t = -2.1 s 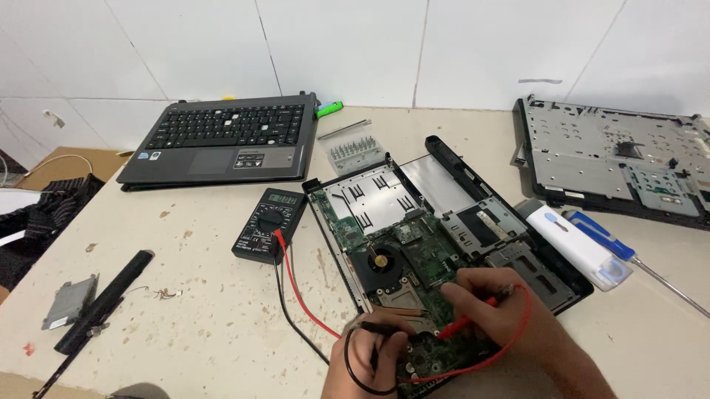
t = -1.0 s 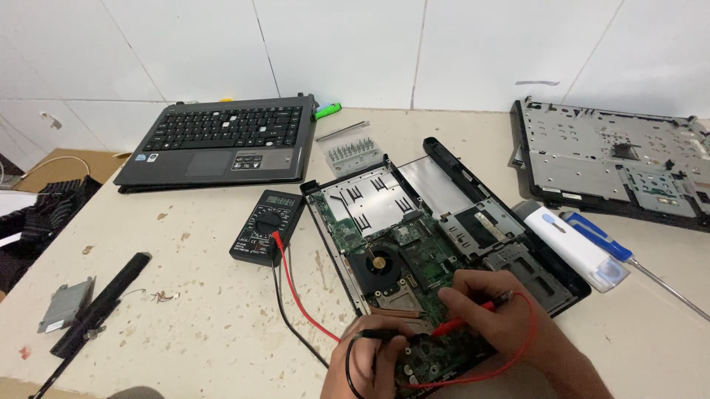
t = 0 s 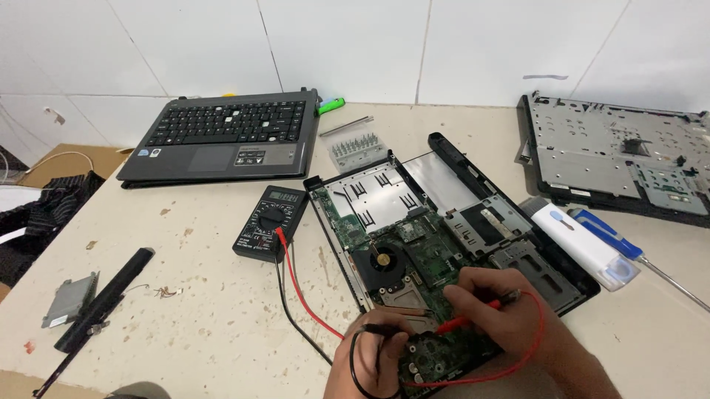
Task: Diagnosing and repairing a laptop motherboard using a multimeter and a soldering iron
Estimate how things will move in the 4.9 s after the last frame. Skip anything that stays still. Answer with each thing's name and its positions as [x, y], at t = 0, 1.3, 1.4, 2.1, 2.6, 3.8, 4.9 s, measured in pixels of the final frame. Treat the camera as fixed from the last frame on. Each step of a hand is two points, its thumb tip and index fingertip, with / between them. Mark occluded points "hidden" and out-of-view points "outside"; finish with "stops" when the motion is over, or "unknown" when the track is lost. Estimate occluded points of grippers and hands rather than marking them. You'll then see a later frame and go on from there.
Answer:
right hand: [446, 288]/[480, 310] [447, 292]/[480, 315] [448, 290]/[484, 313] [444, 298]/[479, 317] [438, 308]/[473, 326] [437, 307]/[470, 328] [436, 303]/[474, 322]

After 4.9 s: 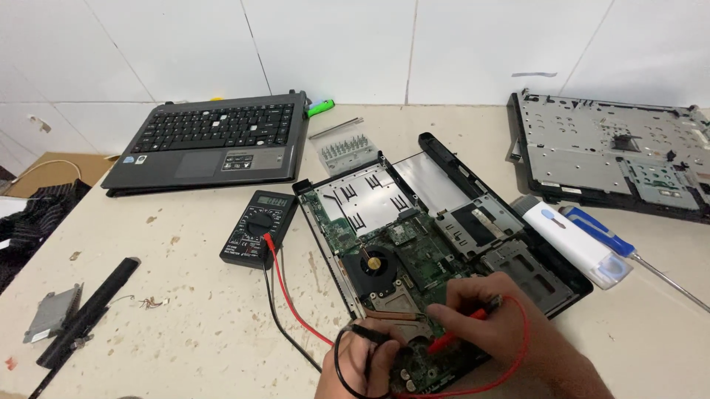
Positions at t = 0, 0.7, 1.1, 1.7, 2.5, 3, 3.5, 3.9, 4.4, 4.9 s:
black multimeter probe: [374, 336] [377, 334] [378, 334] [379, 338] [314, 343] [346, 342] [372, 342] [388, 342] [383, 341] [373, 328]
left hand: [394, 331]/[403, 344] [394, 341]/[402, 340] [394, 334]/[400, 340] [396, 344]/[403, 345] [365, 331]/[363, 358] unknown
right hand: [428, 308]/[467, 327] [430, 309]/[464, 329] [431, 310]/[464, 329] [431, 310]/[462, 329] [434, 300]/[467, 320] [430, 300]/[465, 324] [438, 298]/[462, 325] [437, 294]/[474, 316] [436, 301]/[467, 320] [440, 292]/[469, 315]

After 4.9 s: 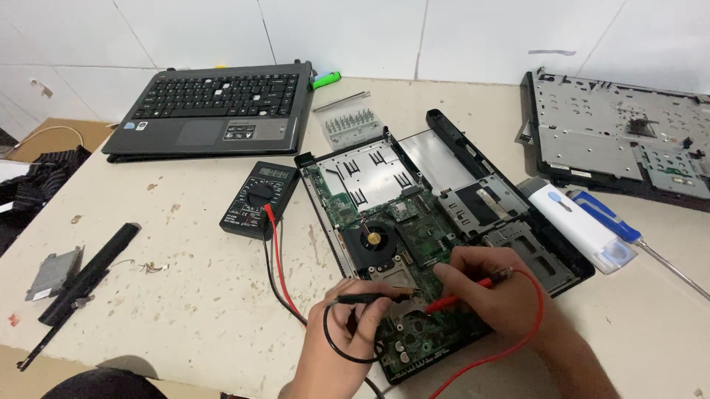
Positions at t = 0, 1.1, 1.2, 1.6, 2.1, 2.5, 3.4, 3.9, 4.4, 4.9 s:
red multimeter probe: [460, 296] [490, 284] [486, 291] [483, 292] [484, 291] [483, 291] [481, 287] [485, 290] [485, 295] [525, 282]
black multimeter probe: [368, 298] [404, 324] [402, 321] [401, 316] [402, 319] [402, 319] [404, 314] [407, 319] [409, 325] [437, 310]
left hand: [383, 296]/[401, 294] [442, 322]/[437, 322] [436, 316]/[435, 325] [432, 311]/[432, 318] [435, 315]/[437, 325] [435, 315]/[434, 326] [428, 315]/[430, 324] [432, 320]/[436, 327] [437, 326]/[442, 322] [454, 311]/[460, 293]
right hand: [438, 267]/[466, 290] [477, 230]/[487, 286] [469, 238]/[484, 291] [465, 238]/[481, 291] [465, 239]/[483, 291] [466, 238]/[477, 294] [460, 240]/[476, 284] [461, 242]/[481, 287] [461, 246]/[485, 284] [524, 225]/[523, 282]

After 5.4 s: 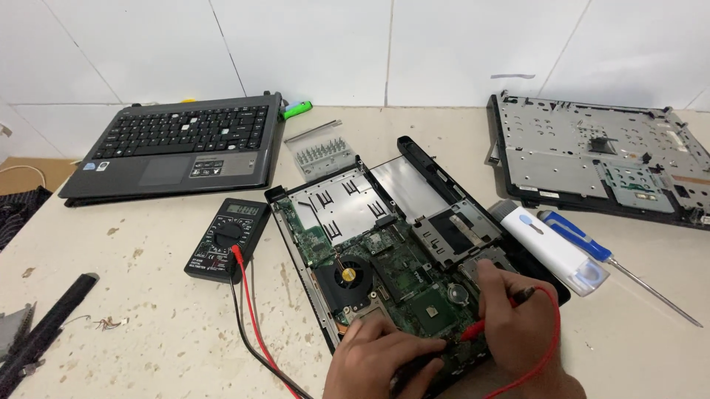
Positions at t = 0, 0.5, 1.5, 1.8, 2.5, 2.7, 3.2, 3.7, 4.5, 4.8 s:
red multimeter probe: [490, 320] [488, 318] [533, 318] [529, 315] [534, 316] [534, 315] [534, 315] [530, 321] [523, 316] [522, 316]
black multimeter probe: [417, 364] [409, 364] [455, 338] [447, 333] [447, 336] [447, 337] [447, 338] [443, 341] [437, 331] [437, 332]
left hand: [442, 358]/[444, 343] [434, 355]/[437, 342] [477, 339]/[490, 329] [468, 334]/[479, 324] [471, 338]/[481, 328] [473, 339]/[485, 330] [470, 338]/[484, 328] [467, 338]/[478, 335] [463, 326]/[471, 323] [464, 326]/[472, 326]
right hand: [484, 259]/[492, 319] [485, 262]/[488, 317] [546, 266]/[535, 313] [540, 262]/[525, 311] [544, 263]/[536, 316] [544, 265]/[531, 312] [542, 264]/[527, 312] [536, 264]/[526, 317] [533, 264]/[524, 316] [531, 264]/[519, 314]

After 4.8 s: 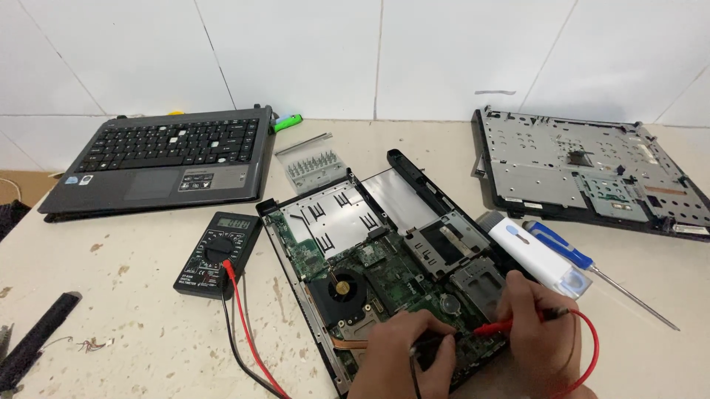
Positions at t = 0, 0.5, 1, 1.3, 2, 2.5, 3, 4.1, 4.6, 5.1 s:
red multimeter probe: [509, 324] [512, 323] [511, 325] [503, 324] [508, 329] [504, 330] [507, 333] [502, 338] stops
black multimeter probe: [428, 342] [430, 341] [411, 336] [415, 337] [422, 347] [419, 346] [416, 345] [415, 349] stops
left hand: [454, 336]/[462, 335] [453, 341]/[461, 339] [438, 322]/[441, 337] [444, 329]/[445, 340] [445, 344]/[448, 355] [440, 345]/[448, 355] [436, 349]/[446, 359] [440, 342]/[432, 358] [437, 346]/[430, 362] [439, 347]/[434, 366]
right hand: [517, 273]/[506, 322] [516, 270]/[505, 320] [513, 275]/[501, 322] [500, 278]/[490, 312] [503, 276]/[501, 326] [498, 280]/[491, 317] [503, 277]/[502, 328] [495, 285]/[494, 331] [485, 291]/[487, 333] [491, 288]/[488, 333]

